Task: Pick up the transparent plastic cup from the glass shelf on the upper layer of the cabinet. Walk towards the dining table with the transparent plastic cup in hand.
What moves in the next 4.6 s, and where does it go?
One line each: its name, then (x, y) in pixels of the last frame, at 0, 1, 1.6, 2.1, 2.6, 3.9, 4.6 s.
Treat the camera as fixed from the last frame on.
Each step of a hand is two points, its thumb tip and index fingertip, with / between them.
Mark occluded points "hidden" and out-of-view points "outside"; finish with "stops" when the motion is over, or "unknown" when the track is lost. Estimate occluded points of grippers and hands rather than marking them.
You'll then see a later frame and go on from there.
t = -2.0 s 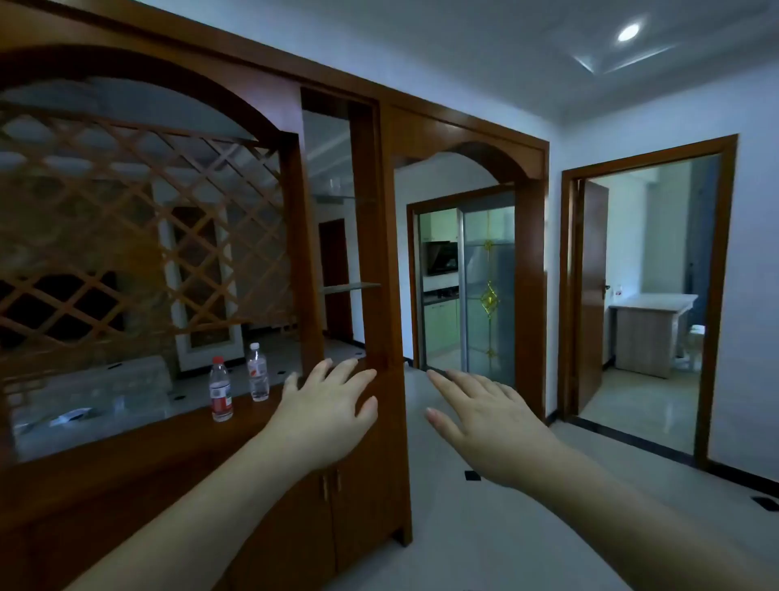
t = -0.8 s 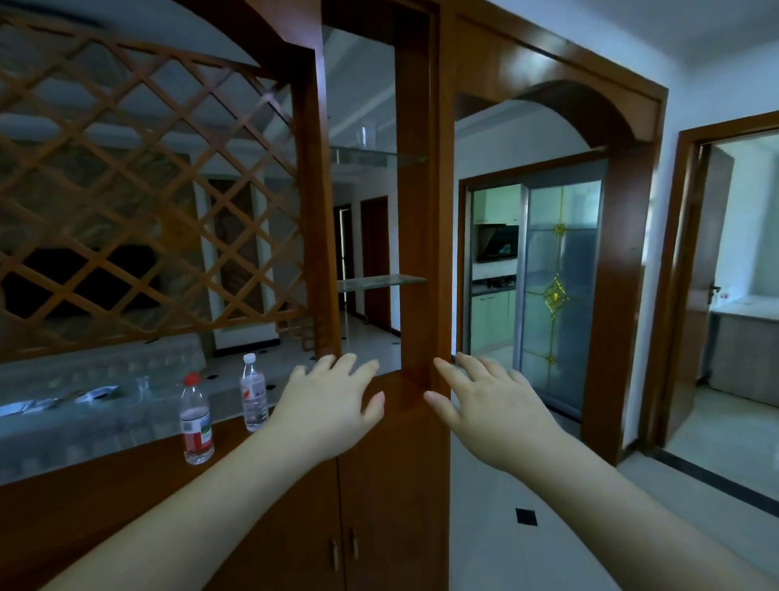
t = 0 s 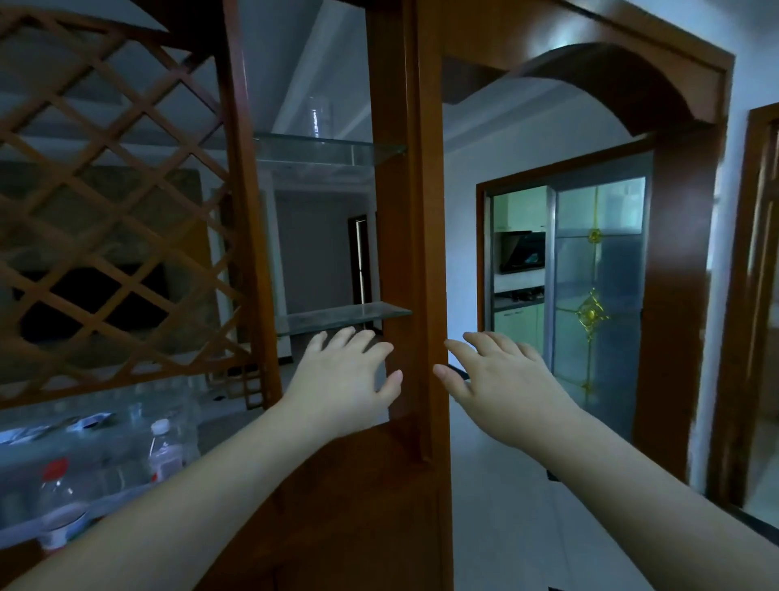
transparent plastic cup: (319, 121) (319, 121) (319, 121) (319, 121) (320, 120) (331, 174) (381, 258)
left hand: (403, 367)/(393, 338) (335, 241)/(335, 228) (331, 147)/(327, 132) (320, 124)/(291, 117) (332, 128)/(293, 127) (342, 188)/(324, 168) (386, 275)/(381, 258)
right hand: (437, 364)/(444, 335) (347, 240)/(356, 231) (345, 134)/(346, 130) (335, 108)/(346, 90) (313, 92)/(328, 108) (328, 154)/(336, 142) (367, 241)/(389, 228)

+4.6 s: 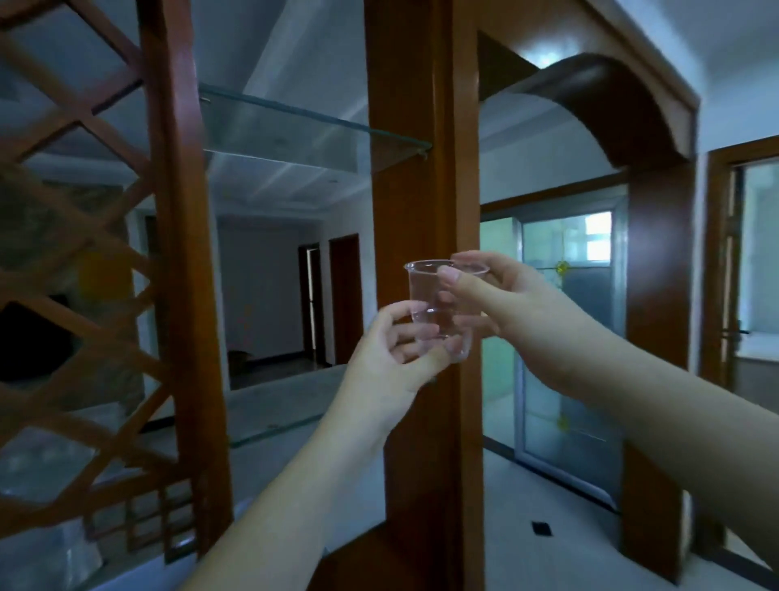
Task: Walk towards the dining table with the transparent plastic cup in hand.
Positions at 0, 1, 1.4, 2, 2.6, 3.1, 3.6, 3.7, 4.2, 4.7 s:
transparent plastic cup: (442, 307) hidden outside hidden hidden outside outside outside outside outside

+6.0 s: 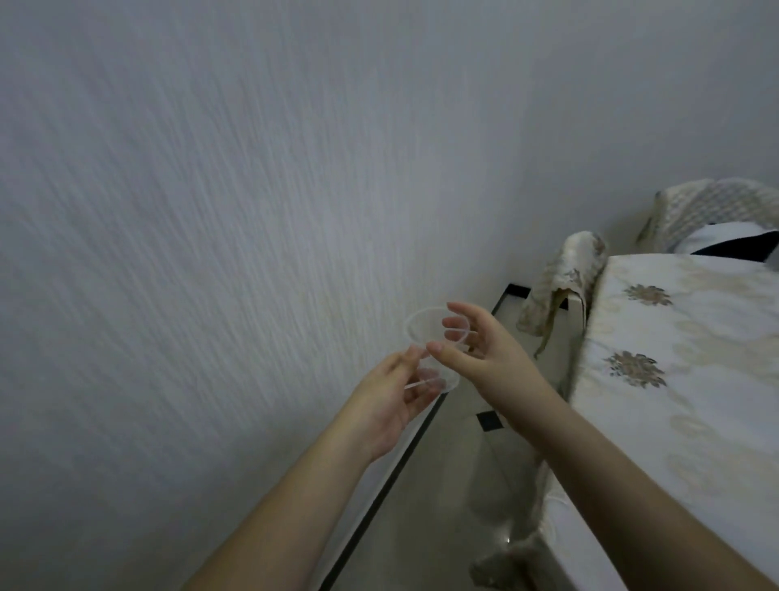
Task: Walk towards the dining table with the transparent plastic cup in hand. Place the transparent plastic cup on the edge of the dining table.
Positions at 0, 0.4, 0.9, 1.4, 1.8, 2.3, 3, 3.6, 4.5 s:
transparent plastic cup: (437, 349) (451, 291) (480, 261) (542, 247) (582, 243) (609, 247) (625, 259) (645, 293) (645, 298)
left hand: (419, 347)/(436, 353) (440, 295)/(455, 302) (474, 267)/(488, 276) (535, 253)/(542, 263) (571, 249)/(580, 257) (602, 254)/(606, 263) (619, 267)/(625, 271) (634, 296)/(638, 299) (629, 302)/(634, 307)
right hand: (429, 344)/(444, 302) (443, 284)/(465, 262) (469, 255)/(499, 240) (530, 234)/(562, 227) (577, 233)/(604, 226) (601, 234)/(631, 233) (612, 249)/(643, 246) (636, 286)/(664, 287) (638, 293)/(674, 297)

